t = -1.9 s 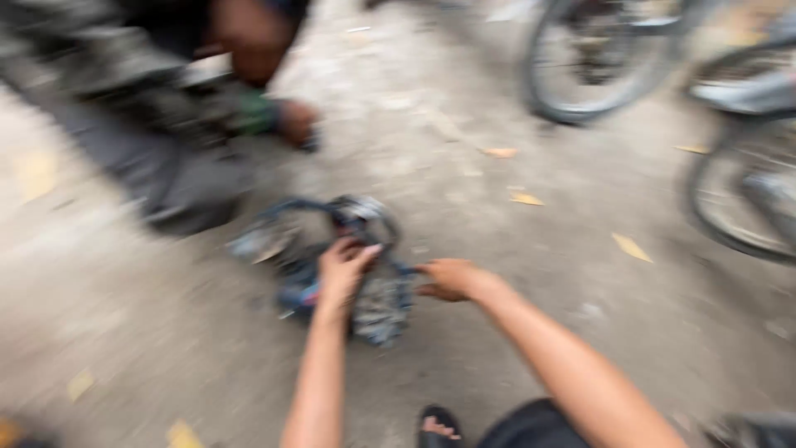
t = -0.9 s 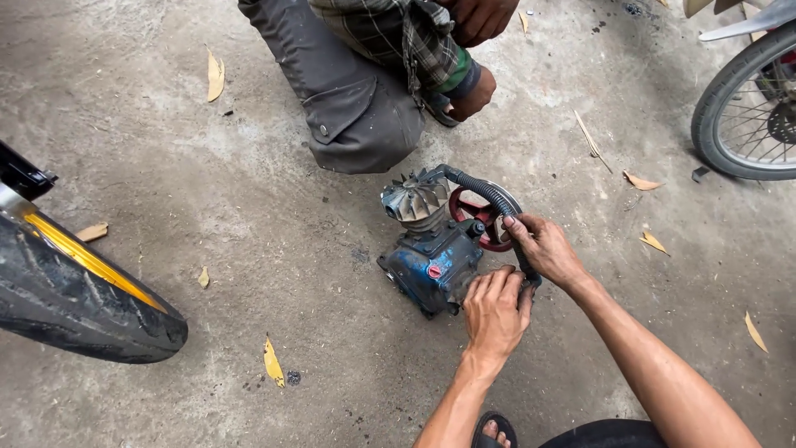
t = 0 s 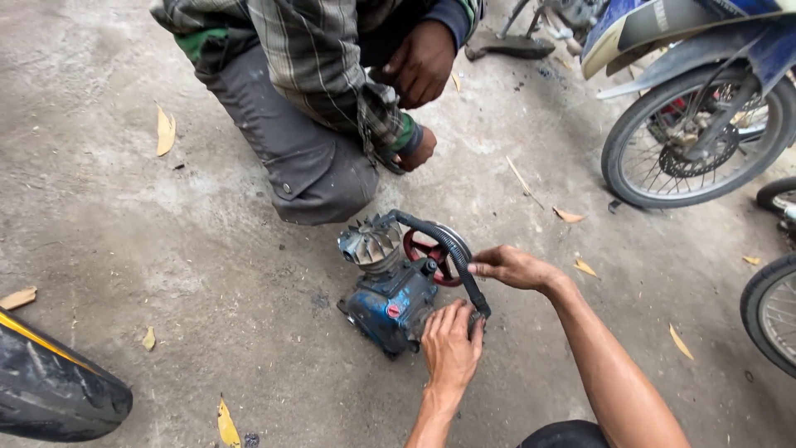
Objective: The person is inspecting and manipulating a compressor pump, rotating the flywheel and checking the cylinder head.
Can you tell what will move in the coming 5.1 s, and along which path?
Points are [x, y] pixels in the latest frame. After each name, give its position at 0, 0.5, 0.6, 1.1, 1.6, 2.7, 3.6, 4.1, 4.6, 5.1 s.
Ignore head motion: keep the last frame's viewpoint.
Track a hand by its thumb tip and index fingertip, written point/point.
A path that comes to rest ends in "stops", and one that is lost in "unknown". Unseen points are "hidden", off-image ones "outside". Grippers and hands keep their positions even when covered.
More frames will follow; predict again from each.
left hand: [481, 320]/[473, 308] [481, 320]/[475, 309] [481, 319]/[474, 308] [481, 322]/[472, 313] [480, 323]/[470, 311] [465, 315]/[464, 314] [451, 321]/[453, 315] [382, 334]/[400, 337] [344, 342]/[340, 335] [351, 332]/[350, 325]
right hand: [468, 271]/[468, 267] [418, 235]/[433, 231] [430, 237]/[444, 242] [457, 280]/[461, 270] [420, 235]/[436, 237] [413, 233]/[430, 229] [458, 320]/[465, 296] [448, 319]/[451, 304] stops

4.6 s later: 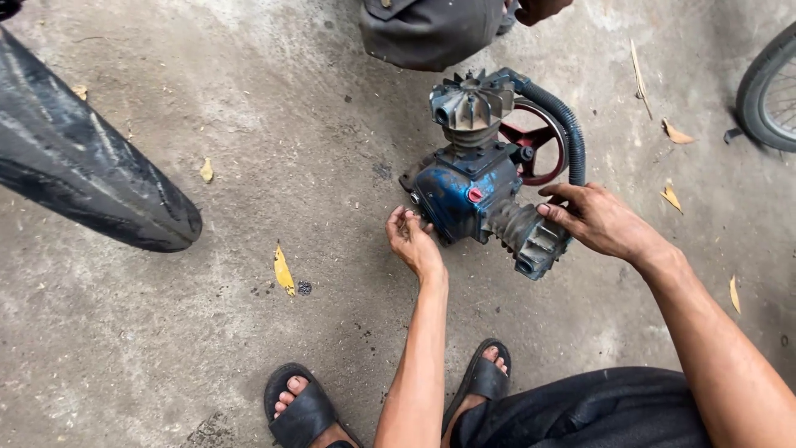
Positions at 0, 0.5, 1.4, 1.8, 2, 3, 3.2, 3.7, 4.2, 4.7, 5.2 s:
left hand: [407, 216]/[404, 209] [420, 207]/[420, 200] [418, 207]/[414, 200] [438, 207]/[439, 197] [437, 207]/[439, 197] [437, 206]/[438, 197] [436, 205]/[437, 196] [435, 204]/[435, 196] [428, 204]/[431, 198] [422, 201]/[421, 193] [482, 111]/[423, 96]
right hand: [540, 210]/[543, 198] [542, 209]/[543, 199] [549, 212]/[544, 200] [550, 221]/[547, 199] [552, 223]/[548, 197] [558, 228]/[556, 194] [561, 230]/[560, 194] [557, 230]/[555, 194] [554, 232]/[551, 188] [554, 233]/[551, 187] [556, 237]/[551, 195]

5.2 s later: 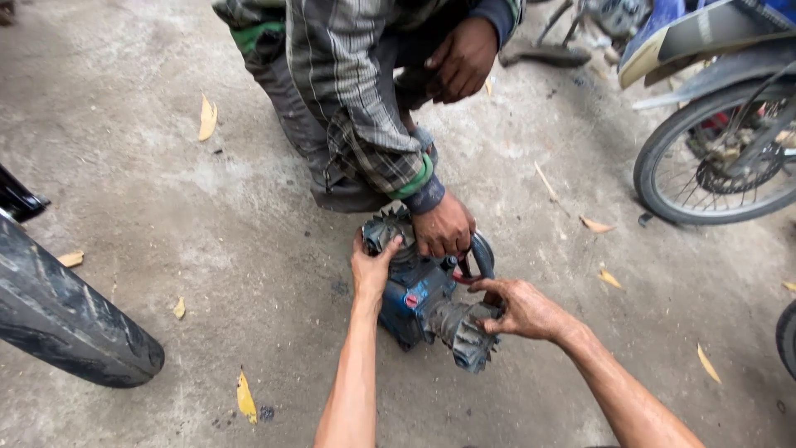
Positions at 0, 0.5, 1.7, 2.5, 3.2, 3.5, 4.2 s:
left hand: [400, 233]/[360, 226] [403, 235]/[358, 213] [371, 241]/[357, 235] [434, 282]/[412, 244] [365, 278]/[389, 222] [359, 260]/[396, 213] [371, 258]/[398, 213]
right hand: [478, 327]/[470, 291] [478, 327]/[470, 292] [478, 325]/[469, 285] [479, 322]/[470, 286] [447, 296]/[447, 267] stops

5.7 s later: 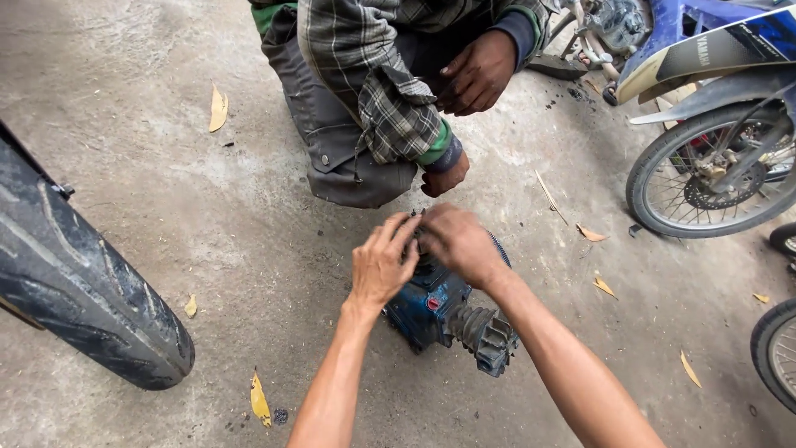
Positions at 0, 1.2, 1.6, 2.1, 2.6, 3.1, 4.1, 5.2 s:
left hand: [412, 246]/[419, 222] [460, 283]/[447, 249] [470, 272]/[456, 239] [458, 267]/[451, 221] [414, 238]/[390, 222] [461, 246]/[441, 215] [407, 279]/[379, 265] [446, 254]/[398, 244]
right hand: [419, 236]/[418, 216] [464, 327]/[460, 287] [468, 318]/[468, 297] [471, 316]/[467, 294] [470, 312]/[465, 294] [470, 314]/[465, 296] [473, 319]/[466, 301] [521, 227]/[515, 230]

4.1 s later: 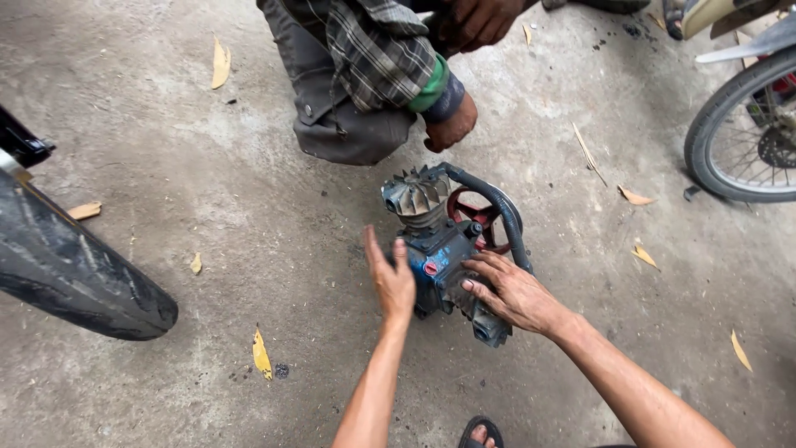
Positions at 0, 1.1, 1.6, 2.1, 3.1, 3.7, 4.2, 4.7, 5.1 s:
left hand: [401, 242]/[373, 227] [441, 215]/[389, 205] [469, 183]/[420, 181] [430, 205]/[383, 201] [435, 207]/[382, 196] [437, 208]/[388, 196] [429, 223]/[380, 200] [433, 215]/[380, 197] [432, 218]/[387, 199]
right hand: [464, 285]/[462, 266] [533, 186]/[529, 190] [373, 161]/[335, 163] [479, 170]/[484, 177] [505, 359]/[468, 338] [510, 380]/[476, 346] [444, 350]/[409, 324] [490, 372]/[465, 335] [481, 384]/[471, 333]

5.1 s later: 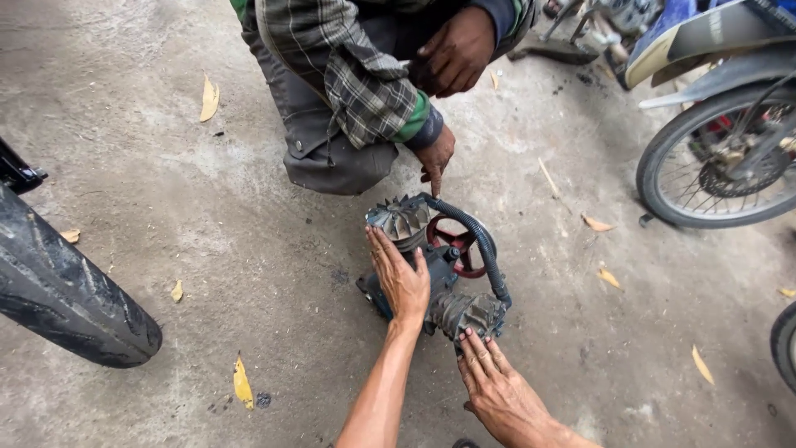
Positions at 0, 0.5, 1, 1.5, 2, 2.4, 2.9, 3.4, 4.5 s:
left hand: [417, 248]/[374, 231] [395, 264]/[359, 244] [420, 244]/[375, 225] [421, 243]/[378, 225] [416, 236]/[372, 224] [414, 238]/[374, 224] [416, 240]/[375, 225] [414, 244]/[377, 229] [414, 247]/[379, 230]
right hand: [466, 409]/[455, 358] [457, 446]/[456, 385] [479, 409]/[454, 378] [475, 404]/[451, 373] [447, 351]/[452, 310] [451, 351]/[450, 319] [454, 353]/[449, 322] [457, 354]/[448, 323] [460, 358]/[448, 322]

